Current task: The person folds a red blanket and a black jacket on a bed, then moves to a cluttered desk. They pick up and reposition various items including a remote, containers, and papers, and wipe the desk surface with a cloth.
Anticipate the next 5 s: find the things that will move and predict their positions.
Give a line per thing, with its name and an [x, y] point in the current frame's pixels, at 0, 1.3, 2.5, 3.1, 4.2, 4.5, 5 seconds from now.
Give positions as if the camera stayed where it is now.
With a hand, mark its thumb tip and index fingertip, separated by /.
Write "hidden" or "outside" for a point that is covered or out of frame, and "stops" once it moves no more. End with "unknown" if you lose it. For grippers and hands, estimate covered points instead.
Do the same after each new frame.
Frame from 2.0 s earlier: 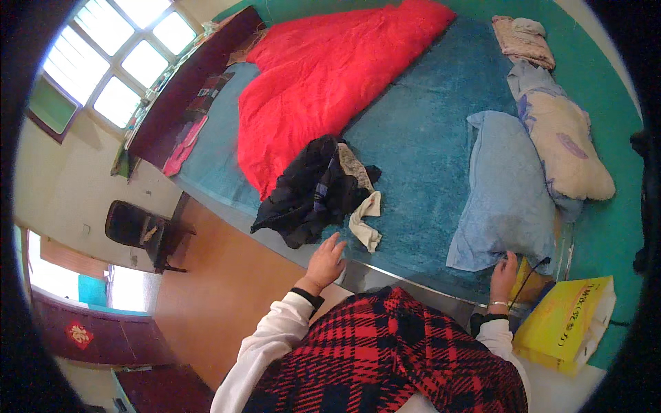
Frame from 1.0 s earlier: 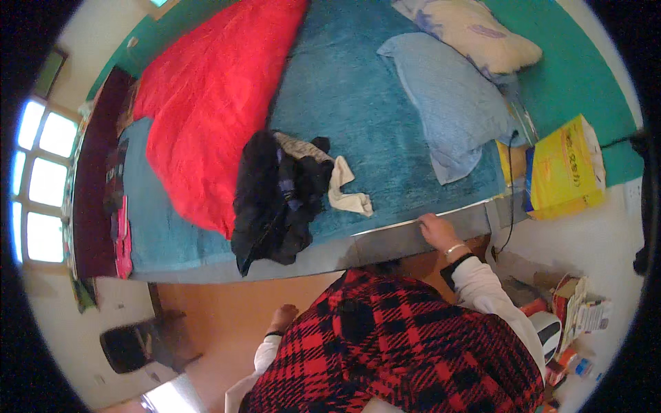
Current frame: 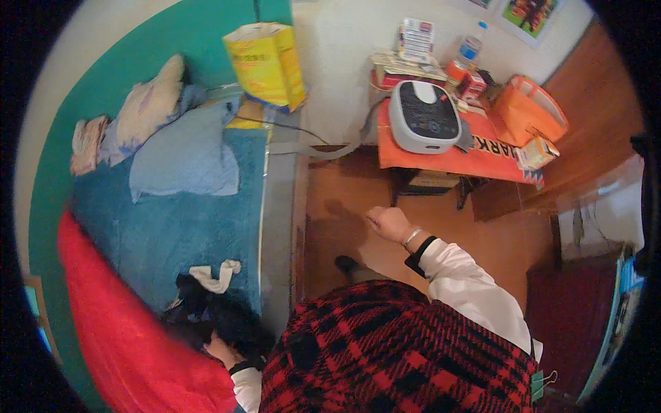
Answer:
left hand: [214, 330]/[208, 328] [325, 392]/[326, 392] outside outside unknown
right hand: [372, 220]/[370, 215] [351, 256]/[345, 243] outside outside outside outside outside

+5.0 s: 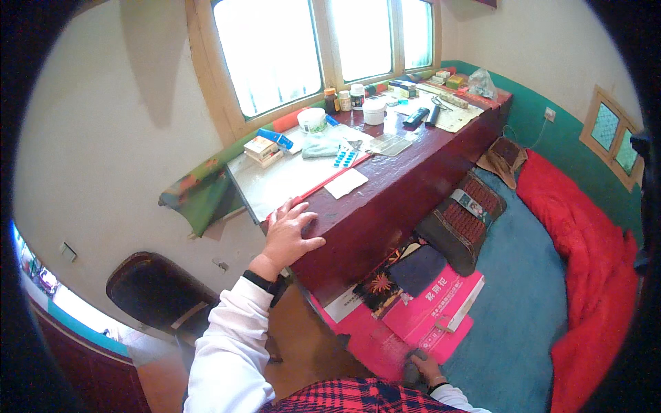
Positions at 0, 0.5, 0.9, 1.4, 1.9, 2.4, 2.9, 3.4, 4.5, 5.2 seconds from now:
gray wiping cloth: [414, 366] [427, 386] [412, 402] outside hidden [489, 215] [489, 137] [442, 128] [447, 131] [440, 129]
left hand: [321, 242]/[313, 216] [331, 241]/[324, 219] [323, 241]/[319, 216] [311, 235]/[316, 213] [306, 242]/[323, 212] [295, 261]/[303, 216] [305, 278]/[301, 238] [302, 272]/[307, 245] [308, 289]/[312, 265] [394, 231]/[379, 200]
right hand: [411, 357]/[412, 354] [424, 380]/[432, 377] [409, 397]/[424, 393] [448, 410]/[465, 409] unknown

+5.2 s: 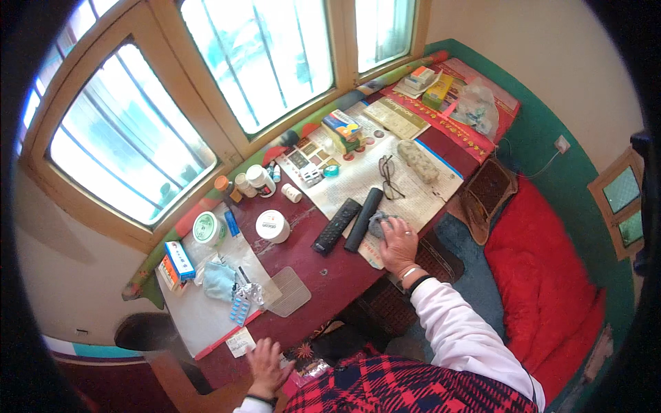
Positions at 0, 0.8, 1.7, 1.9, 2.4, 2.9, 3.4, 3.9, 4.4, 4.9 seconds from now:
gray wiping cloth: [379, 225] [425, 123] [461, 157] [459, 165] [437, 202] [407, 210] [372, 243] [398, 214] [399, 212] [402, 210]
pair of black remote controls: [350, 223] [350, 223] [350, 223] [350, 223] [350, 223] [350, 223] [350, 223] [354, 218] [370, 211] [342, 237]
left hand: [292, 363]/[276, 345] [320, 336]/[313, 310] [318, 335]/[311, 308] [319, 333]/[313, 306] [322, 329]/[316, 303] [329, 325]/[321, 298] [336, 310]/[322, 287] [343, 235]/[331, 211] [366, 223]/[358, 201] [342, 254]/[335, 234]
right hand: [382, 238]/[383, 221] [436, 129]/[425, 119] [470, 163]/[463, 151] [470, 173]/[461, 162] [450, 215]/[440, 206] [415, 229]/[409, 212] [393, 255]/[379, 245] [402, 235]/[400, 214] [406, 235]/[403, 213] [406, 230]/[404, 210]

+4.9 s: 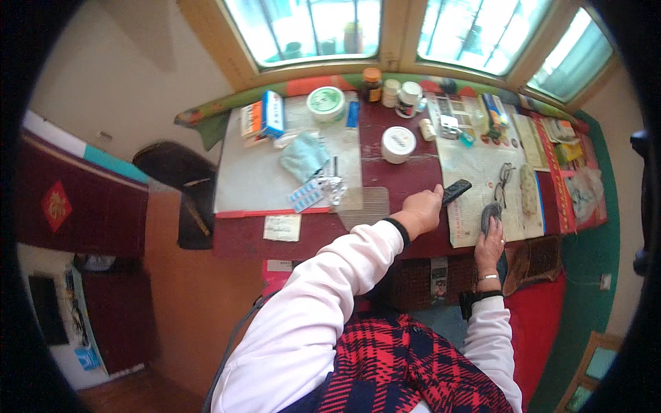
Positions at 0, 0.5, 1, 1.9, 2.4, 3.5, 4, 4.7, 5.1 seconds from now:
gray wiping cloth: [491, 216] [441, 208] [439, 196] [450, 206] [446, 204] [443, 205] [441, 203] stops
pair of black remote controls: [444, 198] [301, 188] [291, 176] [299, 190] stops
stacked blue and orange medicine boxes: [263, 117] [263, 117] [263, 117] [263, 117] [264, 111] [250, 111] [246, 107] stops
round tub with green-patterned lid: [326, 103] [326, 103] [326, 103] [326, 103] [326, 103] [326, 103] [326, 103] [282, 101] [277, 100]
left hand: [431, 212]/[436, 191] [307, 211]/[304, 185] [293, 193]/[281, 170] [211, 152]/[207, 154] [284, 122]/[267, 107] [257, 137]/[261, 123] [325, 123]/[314, 86] [287, 121]/[277, 91] [365, 91]/[354, 63]
right hand: [481, 233]/[492, 216] [452, 230]/[446, 213] [436, 217]/[443, 197] [445, 229]/[450, 208] [442, 226]/[448, 206] [438, 226]/[444, 206] [434, 227]/[441, 206] stops

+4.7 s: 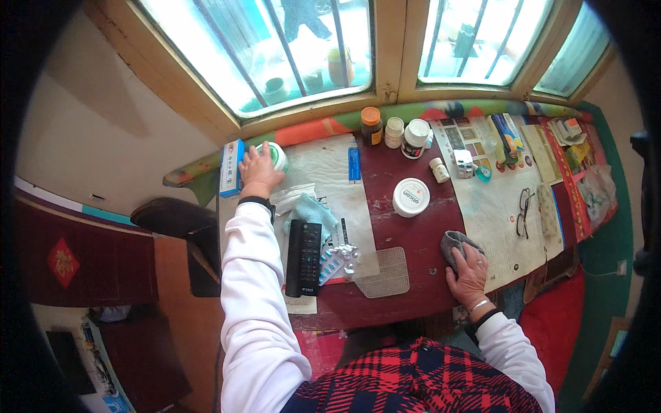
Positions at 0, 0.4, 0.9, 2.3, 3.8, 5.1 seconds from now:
brown bottle with orange cap: [372, 126] [372, 126] [321, 138] hidden [293, 148] [293, 148]
cream pill bottle: [393, 132] [393, 132] [393, 132] [319, 147] [313, 142] [313, 142]
left hand: [281, 176]/[265, 143] [364, 132]/[346, 99] [317, 131]/[313, 112] [316, 150]/[310, 133] [356, 147]/[360, 133] [403, 153]/[414, 151]

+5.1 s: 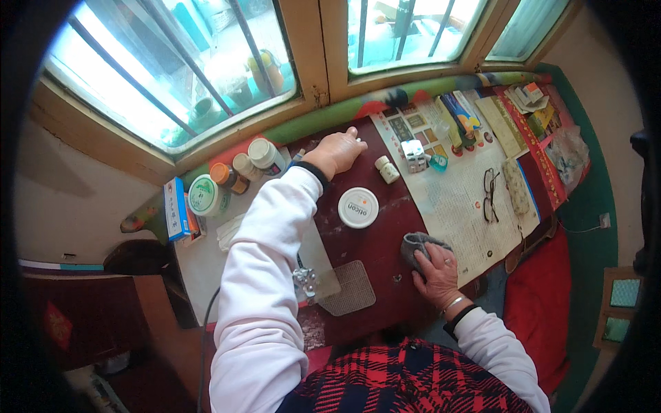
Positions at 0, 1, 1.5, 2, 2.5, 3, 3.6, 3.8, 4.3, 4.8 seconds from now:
gray wiping cloth: [418, 248] [414, 241] [416, 240] [417, 243] [414, 244] [414, 244] [413, 244] [414, 237] [367, 115] [328, 154]
blue ointment tube: [297, 158] [297, 158] [297, 158] [294, 162] [313, 170] [263, 192] [254, 203] stops
white round Oticon jar: [358, 208] [358, 206] [275, 193] [255, 203] stops
small white pill bottle: [387, 169] [387, 169] [387, 169] [387, 169] [387, 169] [387, 169] [309, 274] [285, 304] [299, 311] [301, 313]
left hand: [346, 155]/[358, 150] [367, 231]/[375, 201] [287, 205]/[270, 171] [292, 179]/[291, 177] [303, 174]/[301, 174] [257, 195]/[256, 192] [341, 234]/[344, 215] [288, 307]/[276, 288] [303, 312]/[291, 301] [304, 313]/[293, 302]

